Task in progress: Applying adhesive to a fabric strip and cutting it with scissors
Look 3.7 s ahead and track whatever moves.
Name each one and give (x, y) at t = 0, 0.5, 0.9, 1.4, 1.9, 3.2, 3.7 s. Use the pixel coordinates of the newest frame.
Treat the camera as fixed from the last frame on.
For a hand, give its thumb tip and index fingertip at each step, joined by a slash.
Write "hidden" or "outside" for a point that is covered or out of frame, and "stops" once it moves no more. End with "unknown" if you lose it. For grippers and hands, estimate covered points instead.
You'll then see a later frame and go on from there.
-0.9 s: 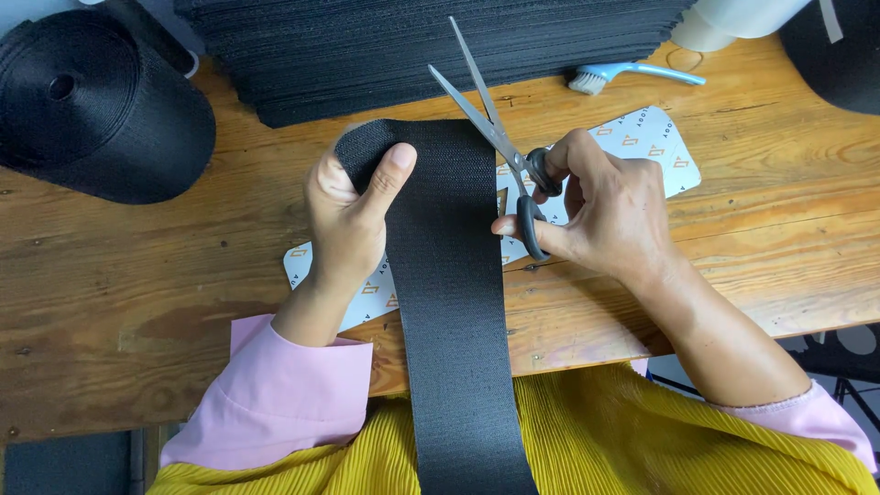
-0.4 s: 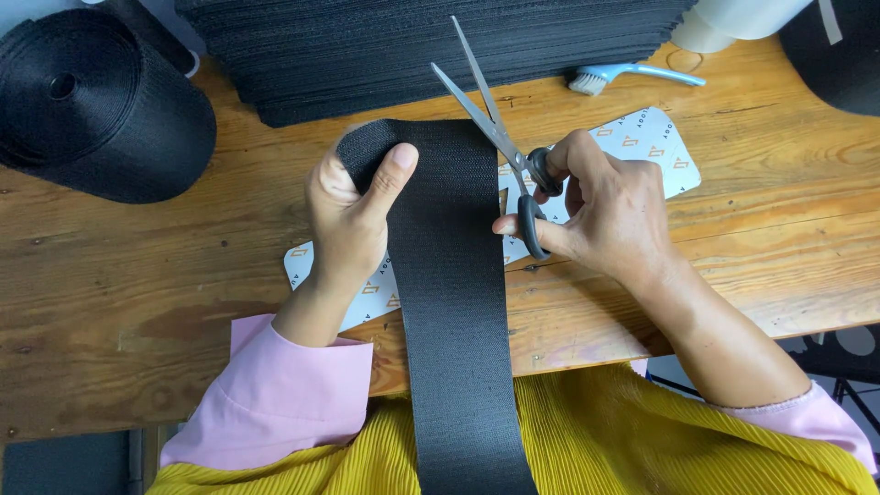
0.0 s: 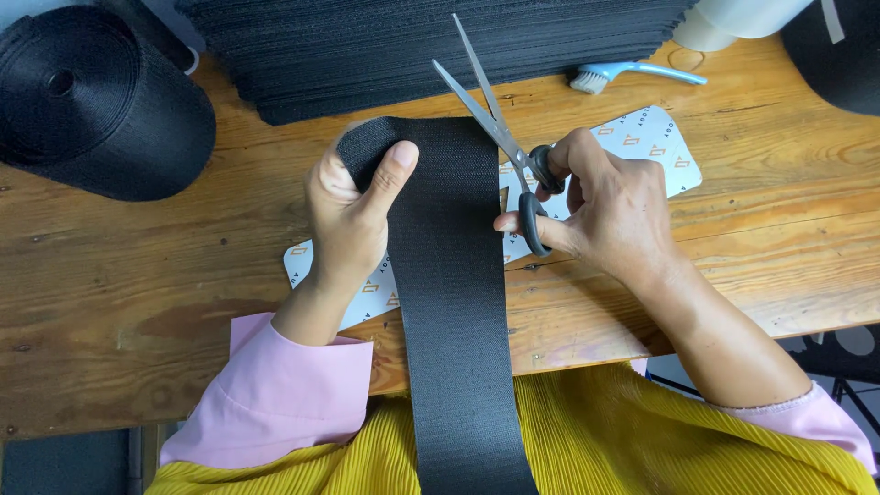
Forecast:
black fabric strip: (452, 294) (446, 295) (442, 296) (443, 297) (440, 297) (434, 305) (450, 282)
black-handled scissors: (517, 155) (520, 155) (520, 158) (607, 95) (597, 96) (565, 113) (591, 127)
left hand: (405, 144)/(396, 172) (401, 142)/(399, 156) (400, 139)/(401, 148) (413, 146)/(411, 151) (420, 149)/(422, 161) (432, 159)/(425, 183) (403, 133)/(415, 127)
right hand: (502, 224)/(559, 177) (505, 219)/(563, 174) (513, 205)/(569, 175) (573, 146)/(590, 133) (562, 148)/(584, 131) (526, 182)/(557, 147) (612, 155)/(640, 116)

